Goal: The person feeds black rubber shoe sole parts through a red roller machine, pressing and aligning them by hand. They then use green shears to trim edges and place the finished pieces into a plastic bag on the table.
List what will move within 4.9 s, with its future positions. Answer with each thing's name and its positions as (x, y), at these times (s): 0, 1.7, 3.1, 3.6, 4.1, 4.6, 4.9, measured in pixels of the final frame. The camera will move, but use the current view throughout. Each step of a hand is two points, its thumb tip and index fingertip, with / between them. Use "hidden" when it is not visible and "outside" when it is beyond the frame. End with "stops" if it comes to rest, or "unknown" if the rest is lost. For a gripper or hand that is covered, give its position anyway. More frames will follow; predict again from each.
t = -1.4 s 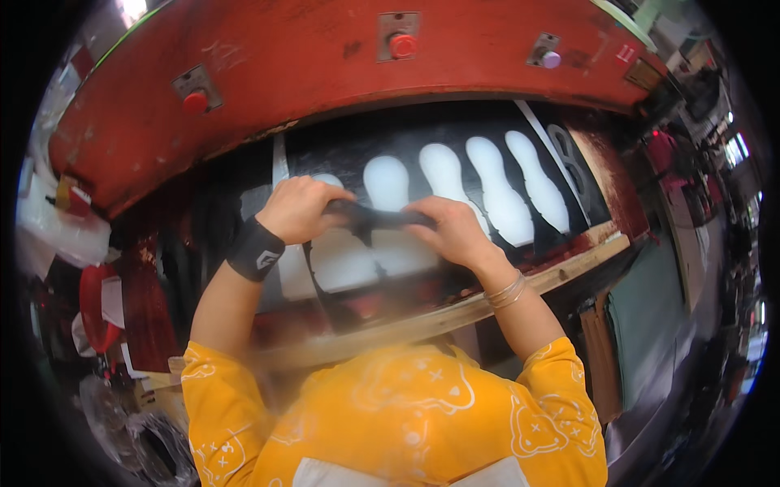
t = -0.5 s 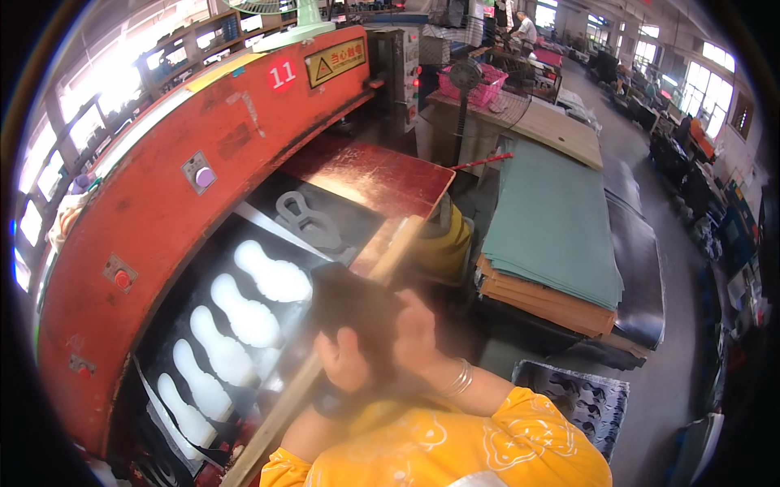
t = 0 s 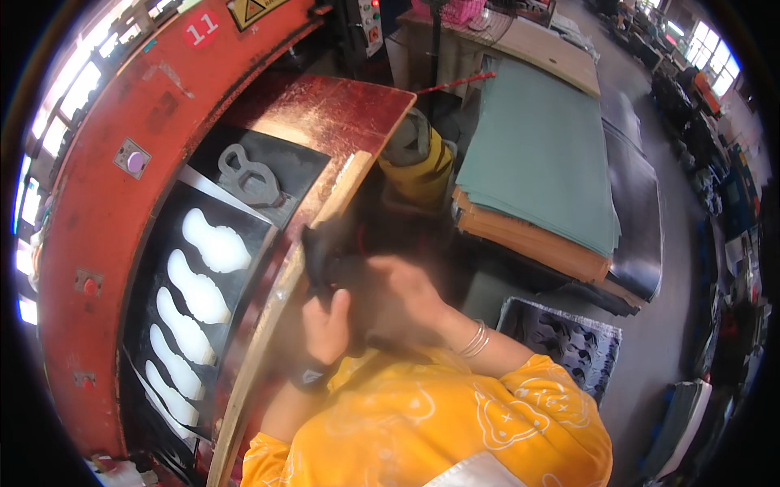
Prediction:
grey figure-eight cutting die: (250, 178) (250, 178) (250, 178) (240, 168) (155, 289) (146, 377) (151, 366)
large black rubber sheet: (165, 292) (165, 292) (195, 318) (192, 322) (181, 334) stops
stack of black rubber sole cutouts: (335, 268) (169, 475) hidden hidden hidden hidden hidden
left hand: (347, 289)/(352, 290) (176, 484)/(178, 483) (190, 421)/(176, 413) (186, 408)/(176, 401) stops
right hand: (375, 280)/(365, 267) (190, 347)/(187, 341) (301, 184)/(287, 151) (278, 181)/(263, 157) (182, 296)/(177, 260) (175, 394)/(153, 380) (172, 391)/(151, 374)

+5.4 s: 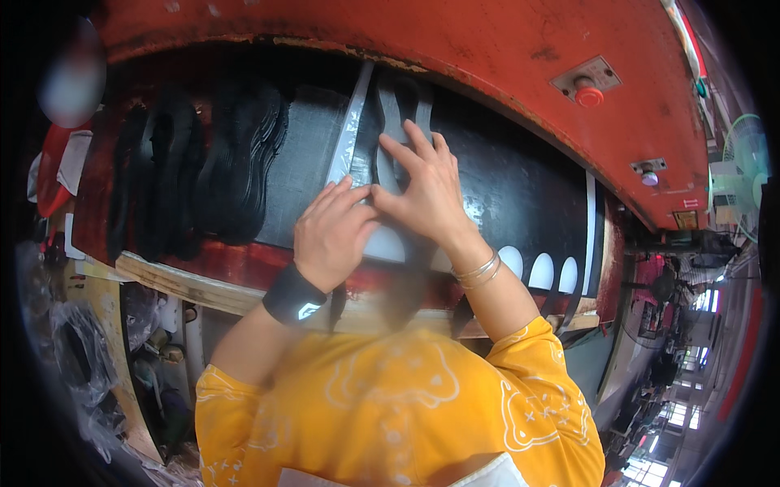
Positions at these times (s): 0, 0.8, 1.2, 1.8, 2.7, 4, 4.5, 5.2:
grey figure-eight cutting die: (403, 131) (428, 106) hidden hidden (467, 149) hidden (481, 133) (511, 175)
sliding press table with white cutting board: (408, 219) (441, 164) (442, 140) (421, 156) (447, 223) (447, 223) (485, 177) (471, 234)
left hand: (371, 225)/(370, 214) (412, 190)/(415, 171) (426, 169)/(424, 153) (430, 191)/(428, 168) (412, 240)/(388, 172) (455, 190)/(452, 184) (442, 229)/(439, 224) (422, 274)/(428, 219)
right hand: (378, 190)/(387, 139) (653, 162)/(661, 177) (513, 215)/(518, 195) (518, 232)/(516, 229) (455, 199)/(461, 152) (507, 228)/(518, 198) (525, 236)/(523, 213) (501, 229)/(513, 187)

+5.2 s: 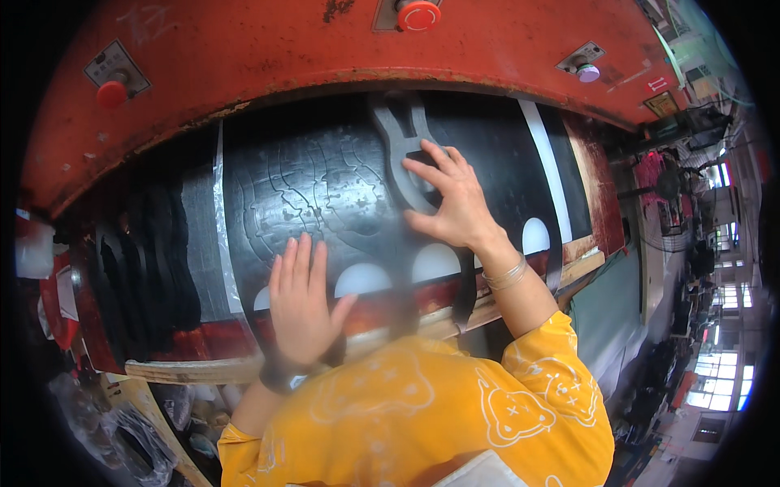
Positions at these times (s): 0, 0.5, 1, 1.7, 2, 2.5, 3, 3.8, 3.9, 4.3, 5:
grey figure-eight cutting die: (408, 149) (406, 145) (406, 145) (406, 145) (406, 145) (405, 182) (468, 191) hidden hidden hidden (478, 227)
sliding press table with white cutting board: (378, 237) (370, 208) (376, 178) (392, 164) (382, 200) (382, 266) (382, 266) (382, 266) (382, 266) (382, 266) (395, 288)
left hand: (345, 296)/(320, 244) (334, 259)/(314, 213) (329, 254)/(324, 243) (320, 238)/(307, 238) (344, 294)/(329, 295) (353, 346)/(354, 305) (348, 350)/(349, 312) (371, 372)/(361, 372) (372, 370)/(361, 371) (373, 371)/(362, 372) (362, 372)/(352, 367)
right hand: (413, 216)/(406, 165) (423, 158)/(426, 118) (591, 92)/(618, 100) (432, 236)/(439, 228) (456, 269)/(456, 264) (429, 265)/(430, 205) (466, 253)/(474, 209) (635, 257)/(654, 242) (595, 276)/(607, 255) (501, 330)/(505, 321) (452, 257)/(480, 206)

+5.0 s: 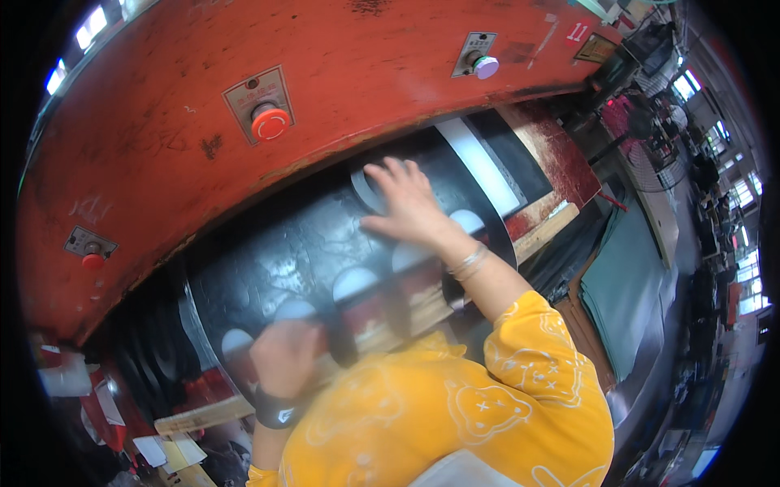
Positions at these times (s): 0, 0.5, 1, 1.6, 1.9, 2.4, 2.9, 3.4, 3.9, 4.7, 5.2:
grey figure-eight cutting die: (375, 183) (414, 143) (439, 168) (439, 168) (439, 168) (439, 168) (482, 135) (522, 175) stops
sliding press table with white cutting board: (344, 268) (345, 252) (354, 267) (368, 283) (362, 272) (345, 269) (346, 246) stops
stack of black rubber sole cutouts: hidden hidden hidden hidden hidden hidden hidden hidden (465, 216) (427, 257) (366, 251)
left hand: (313, 333)/(303, 330) (297, 323)/(282, 288) (328, 350)/(324, 349) (327, 346)/(320, 343) (326, 346)/(320, 346) (331, 348)/(325, 348) (287, 313)/(287, 308) (460, 209)/(462, 173) (474, 226)/(480, 197) (409, 280)/(439, 237) (335, 256)/(376, 227)
right hand: (369, 217)/(373, 167) (427, 191)/(419, 151) (489, 99)/(530, 80) (499, 221)/(503, 219) (497, 241)/(502, 244) (481, 193)/(495, 169) (493, 180)/(495, 152) (508, 232)/(507, 236) (494, 231)/(487, 240) (464, 244)/(462, 253) (428, 292)/(431, 291)

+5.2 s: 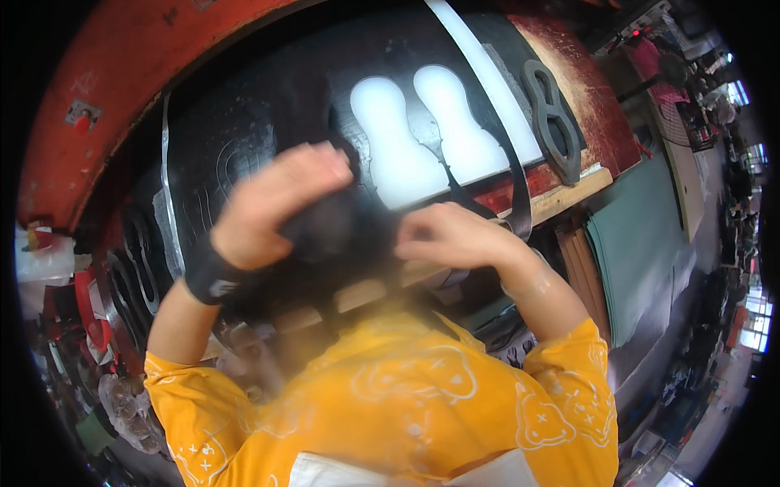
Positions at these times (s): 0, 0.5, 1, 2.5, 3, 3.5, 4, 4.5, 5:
stack of black rubber sole cutouts: (323, 201) (270, 97) (311, 228) (260, 141) (308, 180) (238, 181) (236, 161) (309, 184) (290, 149)
left hand: (288, 205)/(333, 173) (263, 139)/(264, 119) (278, 288)/(297, 247) (155, 229)/(113, 196) (210, 224)/(206, 199) (163, 229)/(136, 210) (207, 257)/(224, 211) (276, 241)/(299, 231) (318, 249)/(334, 254)
right hand: (405, 253)/(413, 249) (402, 223)/(420, 218) (310, 251)/(331, 265) (277, 204)/(264, 180) (289, 214)/(277, 186) (233, 231)/(233, 211) (244, 270)/(244, 233) (347, 238)/(347, 200) (509, 312)/(504, 311)

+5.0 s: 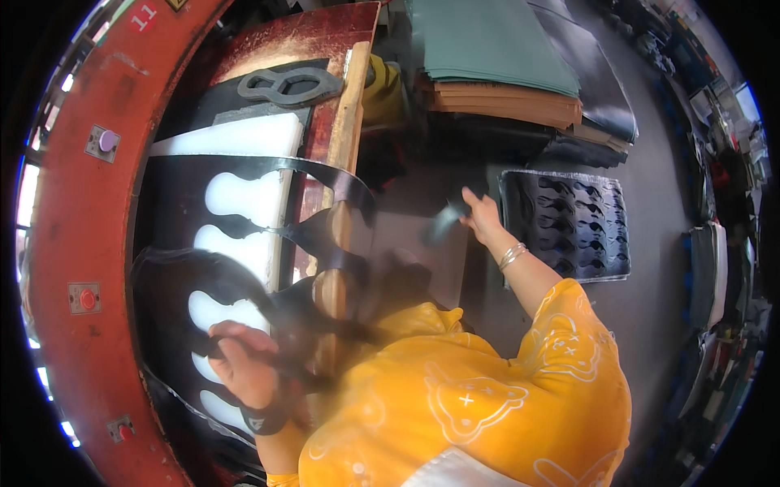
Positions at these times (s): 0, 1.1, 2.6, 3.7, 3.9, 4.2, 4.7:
large black rubber sheet: (183, 243) (183, 243) (183, 243) (183, 243) (183, 243) (183, 243) (217, 284)
stack of black rubber sole cutouts: (213, 310) (243, 395) (256, 455) stops
thin bunch of black rubber sole outlines: hidden hidden (193, 413) (234, 471) (233, 471) (224, 467) hidden
left hand: (223, 334)/(241, 327) (248, 440)/(249, 432) (234, 467)/(221, 479) (231, 477)/(226, 481) (235, 481)/(228, 479) (212, 464)/(208, 462) (217, 372)/(194, 366)
right hand: (459, 193)/(461, 197) (217, 429)/(227, 433) (162, 400)/(192, 403) (257, 302)/(245, 299) (264, 284)/(254, 282) (257, 285)/(249, 284) (245, 249)/(220, 227)

